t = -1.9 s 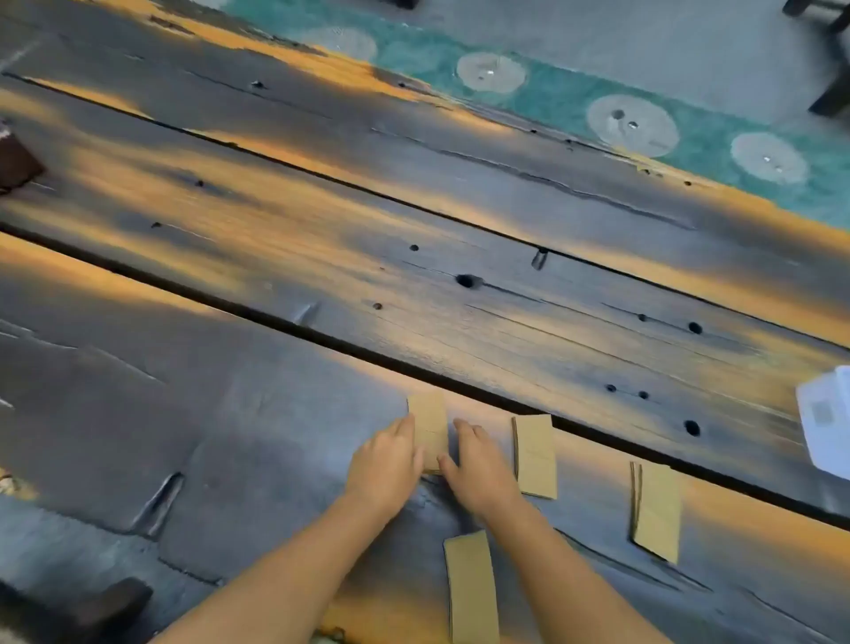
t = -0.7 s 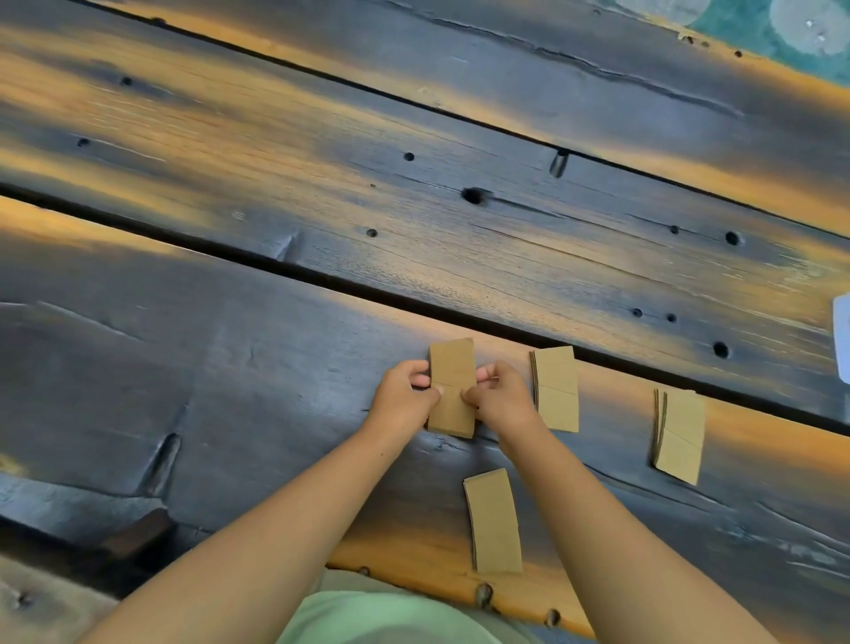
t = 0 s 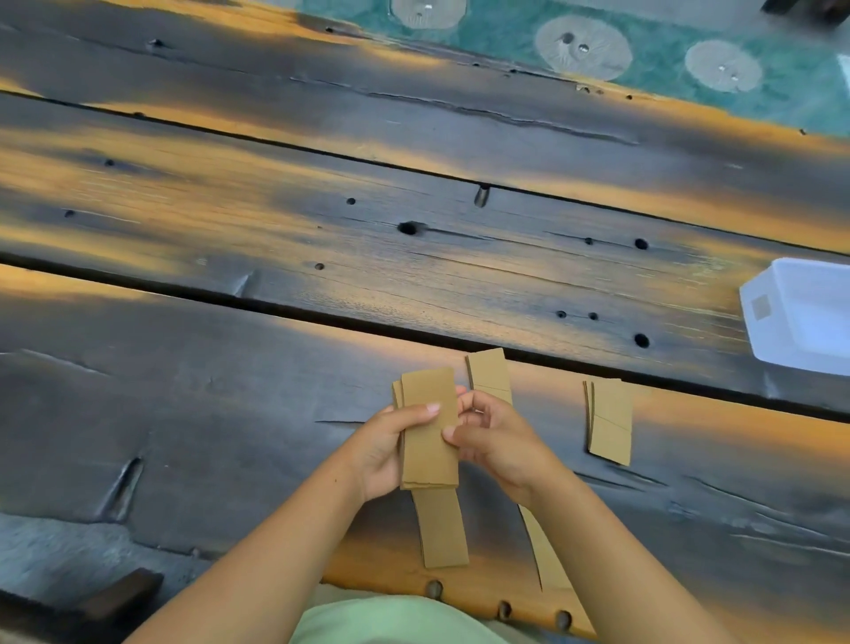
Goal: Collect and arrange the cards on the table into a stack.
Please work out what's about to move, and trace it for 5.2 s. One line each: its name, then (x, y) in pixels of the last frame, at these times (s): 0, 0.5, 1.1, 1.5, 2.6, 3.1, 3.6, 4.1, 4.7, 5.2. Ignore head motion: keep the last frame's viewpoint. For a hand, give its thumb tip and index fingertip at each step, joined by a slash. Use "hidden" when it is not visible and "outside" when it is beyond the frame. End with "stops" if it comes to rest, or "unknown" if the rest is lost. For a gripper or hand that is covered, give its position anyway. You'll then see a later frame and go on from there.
stack of brown cards: (428, 428) (453, 422) (442, 394) (449, 392) (444, 434) (450, 464) (552, 453) (562, 432) (566, 420) (564, 430)
small pile of brown cards: (490, 378) (490, 378) (490, 378) (495, 384) (484, 436) hidden hidden hidden hidden hidden
left hand: (445, 410)/(464, 396) (476, 407)/(484, 400) (463, 386)/(460, 381) (471, 385)/(468, 380) (495, 401)/(485, 408) (489, 459)/(481, 450) (579, 441)/(567, 429) (585, 419)/(561, 416) (582, 407)/(568, 407) (585, 422)/(577, 419)
right hand: (444, 432)/(443, 416) (487, 422)/(487, 417) (515, 385)/(519, 377) (503, 391)/(508, 384) (495, 433)/(484, 427) (470, 459)/(454, 454) (578, 452)/(574, 444) (642, 442)/(637, 431) (612, 421)/(615, 421) (628, 428)/(640, 423)

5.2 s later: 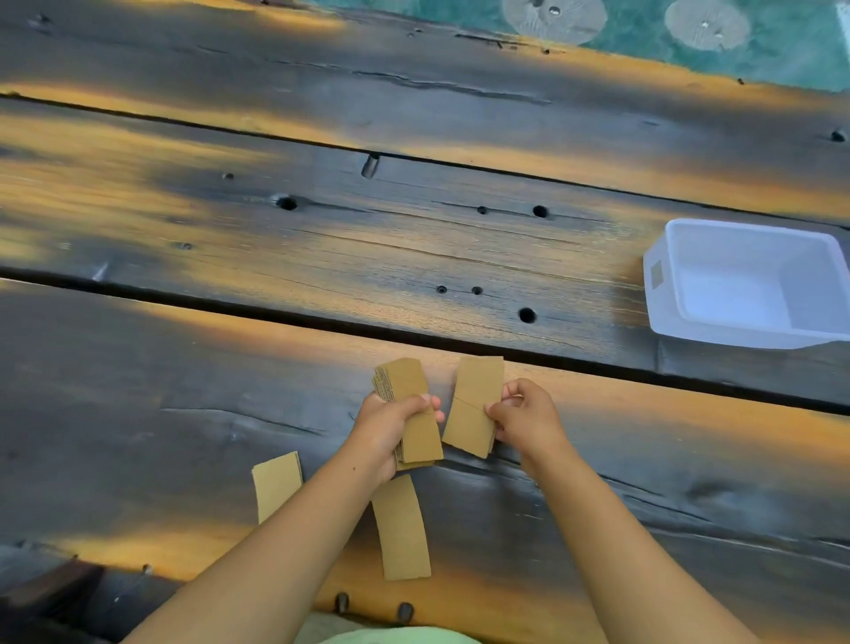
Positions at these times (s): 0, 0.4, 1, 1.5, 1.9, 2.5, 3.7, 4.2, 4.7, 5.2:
stack of brown cards: (410, 413) (323, 451) (197, 520) (203, 534) (215, 522) (219, 512) (326, 541) (347, 559) (342, 550) (310, 529)
small pile of brown cards: (474, 405) (374, 448) hidden hidden hidden hidden hidden hidden hidden hidden
small pile of brown cards: (278, 485) (278, 485) (278, 485) (278, 485) (274, 508) (288, 497) hidden hidden hidden hidden
small pile of brown cards: (401, 528) (401, 528) (401, 528) (401, 528) (401, 528) (401, 528) (401, 528) (396, 533) (405, 517) (339, 531)
left hand: (431, 403)/(428, 401) (352, 426)/(367, 416) (210, 511)/(227, 497) (200, 537)/(227, 511) (217, 522)/(234, 502) (218, 512)/(237, 490) (323, 536)/(335, 516) (344, 550)/(349, 533) (342, 541)/(363, 525) (316, 545)/(342, 493)
right hand: (488, 409)/(496, 403) (398, 443)/(397, 435) (232, 504)/(236, 490) (265, 513)/(284, 503) (285, 513)/(286, 514) (305, 504)/(307, 502) (381, 522)/(398, 513) (411, 535)/(418, 522) (428, 516)/(420, 516) (352, 517)/(355, 506)

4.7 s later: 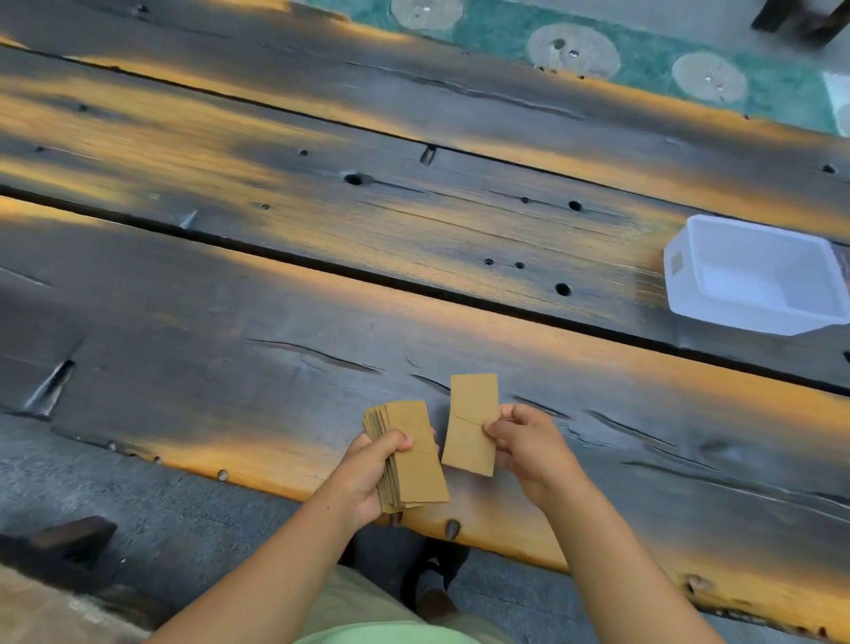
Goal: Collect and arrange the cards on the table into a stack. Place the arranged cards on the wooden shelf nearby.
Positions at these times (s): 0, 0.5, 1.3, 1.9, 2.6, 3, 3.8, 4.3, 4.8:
stack of brown cards: (409, 455) (413, 401) (356, 333) (397, 331) (430, 350) (655, 495) outside hidden hidden
small pile of brown cards: (471, 424) (446, 395) hidden hidden hidden hidden hidden hidden hidden
left hand: (410, 447)/(428, 437) (434, 395)/(439, 377) (367, 320)/(377, 304) (364, 326)/(392, 309) (413, 324)/(417, 300) (664, 469)/(655, 423) unknown
right hand: (488, 429)/(483, 426) (447, 397)/(447, 391) (359, 358)/(354, 355) (414, 343)/(434, 319) (446, 351)/(470, 329) (680, 513)/(695, 489) unknown

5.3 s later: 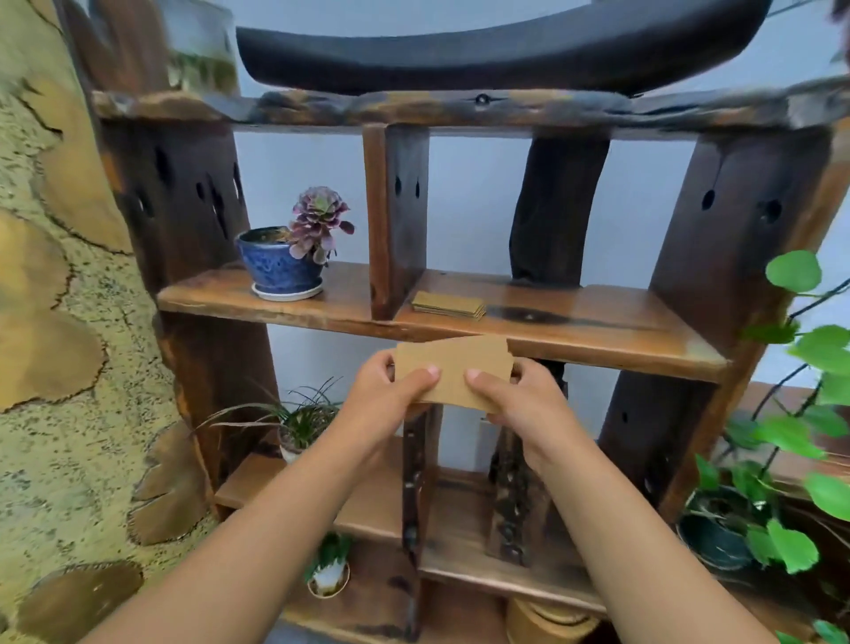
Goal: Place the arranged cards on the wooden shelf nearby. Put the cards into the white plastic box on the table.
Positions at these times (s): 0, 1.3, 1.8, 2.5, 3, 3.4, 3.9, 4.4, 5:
stack of brown cards: (453, 370) (457, 284) (461, 287) (477, 321) outside hidden hidden hidden hidden
left hand: (435, 370)/(422, 358) (443, 275)/(431, 276) (453, 280)/(438, 277) (460, 310)/(445, 264) (680, 633)/(661, 518) unknown
right hand: (467, 367)/(482, 359) (461, 279)/(481, 297) (466, 282)/(478, 285) (490, 330)/(504, 312) outside/(803, 591) unknown

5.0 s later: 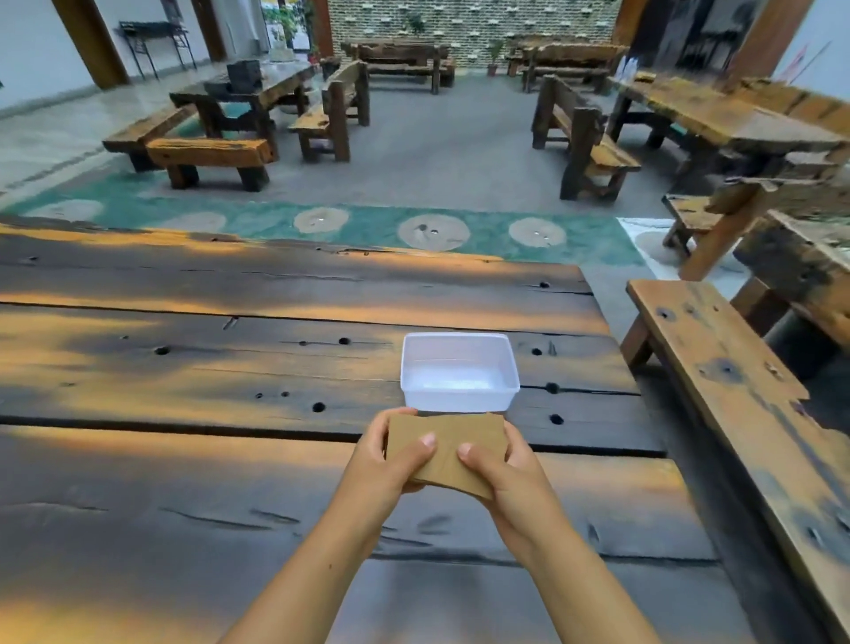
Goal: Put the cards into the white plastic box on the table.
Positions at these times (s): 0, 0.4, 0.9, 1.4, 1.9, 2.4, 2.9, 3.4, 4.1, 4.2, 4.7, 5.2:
stack of brown cards: (446, 451) (478, 454) (454, 390) (430, 396) (433, 398) (427, 399) (431, 390) (440, 377) (437, 381) (441, 380) (455, 359) (461, 357)
left hand: (432, 437)/(423, 414) (494, 456)/(491, 411) (466, 387)/(457, 358) (438, 361)/(433, 355) (439, 360)/(436, 364) (447, 389)/(439, 356) (418, 391)/(420, 337) (425, 357)/(411, 337) (423, 358)/(411, 351) (429, 358)/(414, 355) (434, 360)/(437, 356) (444, 359)/(445, 357)
right hand: (459, 453)/(466, 423) (490, 438)/(476, 369) (464, 352)/(455, 353) (432, 347)/(426, 358) (443, 351)/(432, 361) (439, 377)/(441, 363) (442, 380)/(442, 370) (455, 371)/(454, 355) (445, 374)/(449, 366) (451, 371)/(455, 364) (465, 355)/(469, 353) (467, 354)/(475, 356)

